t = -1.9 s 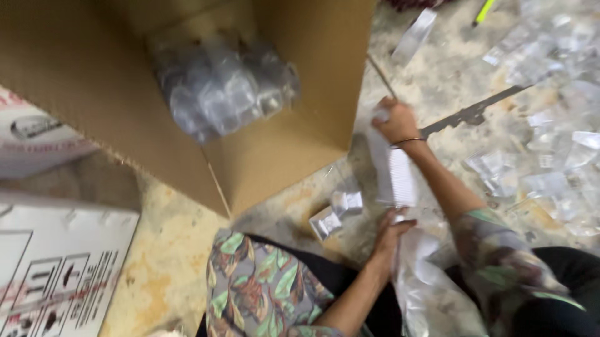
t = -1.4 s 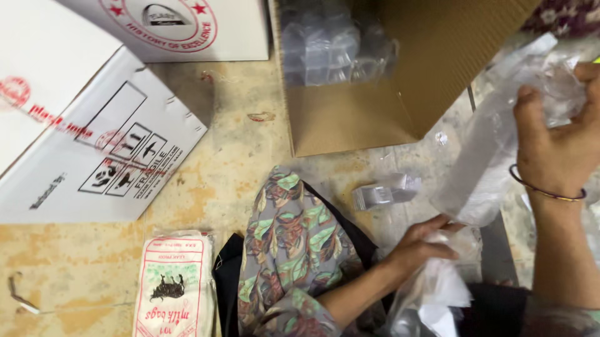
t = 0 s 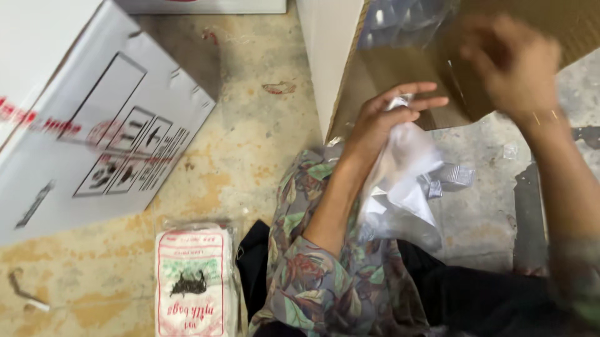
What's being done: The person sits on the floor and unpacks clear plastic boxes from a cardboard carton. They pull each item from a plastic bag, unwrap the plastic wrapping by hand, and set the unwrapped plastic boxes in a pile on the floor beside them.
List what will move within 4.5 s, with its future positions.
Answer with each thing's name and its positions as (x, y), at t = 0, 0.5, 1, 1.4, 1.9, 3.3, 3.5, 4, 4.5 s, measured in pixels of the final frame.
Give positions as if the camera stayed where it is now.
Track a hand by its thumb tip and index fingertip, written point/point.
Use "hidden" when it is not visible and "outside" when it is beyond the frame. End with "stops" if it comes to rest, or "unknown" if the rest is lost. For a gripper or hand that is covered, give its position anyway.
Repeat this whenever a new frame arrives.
bunch of clear plastic bags: (398, 187) (434, 256) (428, 274) (419, 262) (415, 267) (432, 248) (424, 243) (413, 220) (394, 304)
stack of clear plastic boxes: (426, 183) (426, 183) (426, 183) (426, 183) (426, 183) (426, 183) (426, 183) (426, 183) (416, 160)
stack of clear plastic boxes: (454, 176) (454, 176) (454, 176) (454, 176) (454, 176) (454, 176) (449, 184) (440, 197) (460, 219)
left hand: (412, 117)/(434, 88) (455, 198)/(470, 181) (450, 243)/(455, 210) (428, 220)/(436, 221) (435, 233)/(433, 227) (409, 189)/(413, 181) (404, 185)/(402, 185) (396, 180)/(388, 173) (411, 253)/(399, 238)
right hand: (475, 57)/(481, 41) (508, 230)/(482, 216) (455, 243)/(448, 234) (463, 240)/(460, 233) (459, 238)/(455, 229) (412, 148)/(406, 148) (416, 161)/(407, 155) (432, 195)/(423, 164) (398, 173)/(393, 142)

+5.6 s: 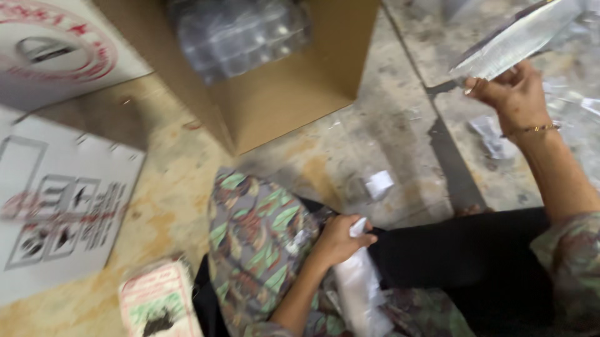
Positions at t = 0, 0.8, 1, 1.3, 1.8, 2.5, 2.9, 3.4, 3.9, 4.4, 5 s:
bunch of clear plastic bags: (358, 286) (352, 290) (349, 289) (352, 288) (349, 279) (351, 253) (353, 254) (374, 253) (540, 179) (545, 158) (535, 163)
stack of clear plastic boxes: (516, 39) outside outside outside outside outside outside outside outside outside outside
left hand: (372, 242)/(365, 231) (373, 263)/(370, 253) (375, 263)/(371, 253) (375, 263)/(369, 252) (374, 263)/(371, 252) (366, 266)/(361, 252) (369, 266)/(363, 253) (393, 269)/(396, 248) outside outside outside
right hand: (474, 84)/(489, 63) outside outside outside outside outside outside outside outside outside outside

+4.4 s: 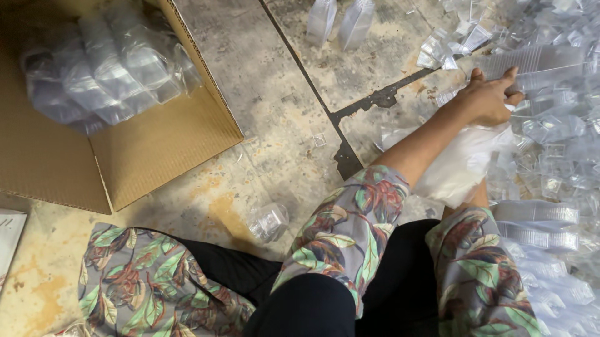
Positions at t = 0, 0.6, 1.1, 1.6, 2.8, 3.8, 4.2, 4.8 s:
bunch of clear plastic bags: (461, 161) (445, 170) (390, 266) (398, 271) (379, 270) (367, 270) (372, 270) (355, 311)
stack of clear plastic boxes: (534, 67) (498, 53) (420, 37) (425, 48) (412, 51) (391, 44) stops
left hand: (506, 113)/(525, 79) (505, 114)/(485, 51) (436, 229)/(436, 162) (438, 245)/(440, 203) (390, 287)/(394, 277) (379, 284)/(382, 272) (383, 289)/(387, 273) (380, 267)/(386, 257)
right hand: (520, 80)/(533, 80) (484, 57)/(525, 69) (396, 61)/(428, 45) (398, 73)/(423, 53) (398, 106)/(403, 74) outside outside (378, 51)/(363, 52)

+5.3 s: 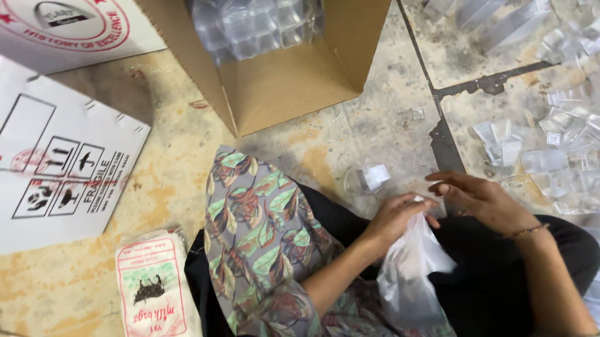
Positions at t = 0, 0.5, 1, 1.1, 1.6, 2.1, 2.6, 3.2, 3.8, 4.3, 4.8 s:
bunch of clear plastic bags: (412, 271) (397, 271) (396, 275) (395, 270) (375, 257) (394, 267) (428, 313) outside outside outside (417, 328)
left hand: (428, 204)/(437, 207) (414, 222)/(422, 226) (402, 201)/(423, 216) (397, 196)/(418, 204) (399, 211)/(407, 196) (410, 223)/(417, 226) (462, 275)/(438, 271) (512, 336)/(503, 318) outside outside (476, 301)/(473, 299)
right hand: (441, 188)/(430, 178) (428, 138)/(423, 111) (443, 156)/(446, 164) (432, 197)/(430, 193) (407, 220)/(406, 206) (444, 241)/(443, 233) (485, 304)/(478, 294) (517, 326)/(508, 315) outside outside outside

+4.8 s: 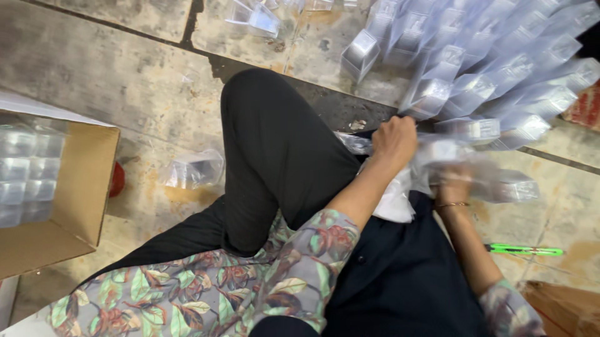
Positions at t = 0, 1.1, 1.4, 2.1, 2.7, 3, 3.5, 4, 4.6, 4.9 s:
bunch of clear plastic bags: (394, 195) (436, 173) (369, 185) (235, 231) (269, 202) (269, 193) (204, 205) (241, 190) (255, 181) (258, 189)
stack of clear plastic boxes: (194, 171) (194, 171) (194, 171) (194, 171) (200, 119) (210, 127) (78, 145) outside (20, 98) (26, 106)
stack of clear plastic boxes: (442, 153) (494, 155) (395, 133) (177, 106) (156, 130) stops
left hand: (409, 129)/(410, 129) (458, 134)/(480, 120) (401, 127)/(401, 63) (202, 183)/(163, 173) (235, 140)/(203, 137) (233, 140)/(201, 144) (151, 158)/(114, 159) (185, 149)/(179, 150) (212, 137)/(210, 136) (214, 139)/(212, 138)
right hand: (441, 154)/(447, 154) (484, 142)/(508, 135) (446, 98)/(457, 83) (205, 116)/(196, 96) (267, 125)/(262, 110) (254, 139)/(257, 131) (195, 147)/(186, 124) (54, 87)/(53, 62) (56, 60)/(49, 57) (73, 83)/(70, 70)

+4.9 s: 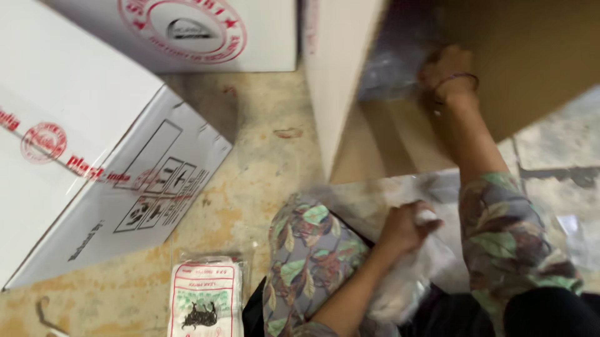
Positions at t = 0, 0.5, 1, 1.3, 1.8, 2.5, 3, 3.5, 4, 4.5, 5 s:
bunch of clear plastic bags: (408, 281) (372, 265) (375, 293) (369, 286) (368, 290) (372, 292) (359, 285) (358, 285) (366, 295) (368, 298) (365, 310)
stack of clear plastic boxes: (417, 51) (443, 72) stops
small clump of loose clear plastic boxes: (584, 237) (584, 237) (584, 237) outside hidden hidden hidden hidden hidden hidden hidden
left hand: (442, 223)/(431, 213) (411, 227)/(408, 215) (420, 271)/(420, 263) (402, 268)/(402, 261) (393, 273)/(392, 266) (410, 270)/(406, 264) (402, 259)/(399, 251) (405, 256)/(401, 249) (415, 264)/(408, 254) (415, 270)/(407, 257) (411, 278)/(403, 265)
right hand: (427, 67)/(433, 59) (544, 277)/(542, 251) (539, 259)/(534, 244) (561, 222)/(572, 209) outside outside outside/(539, 336) outside outside outside (528, 285)/(530, 270)

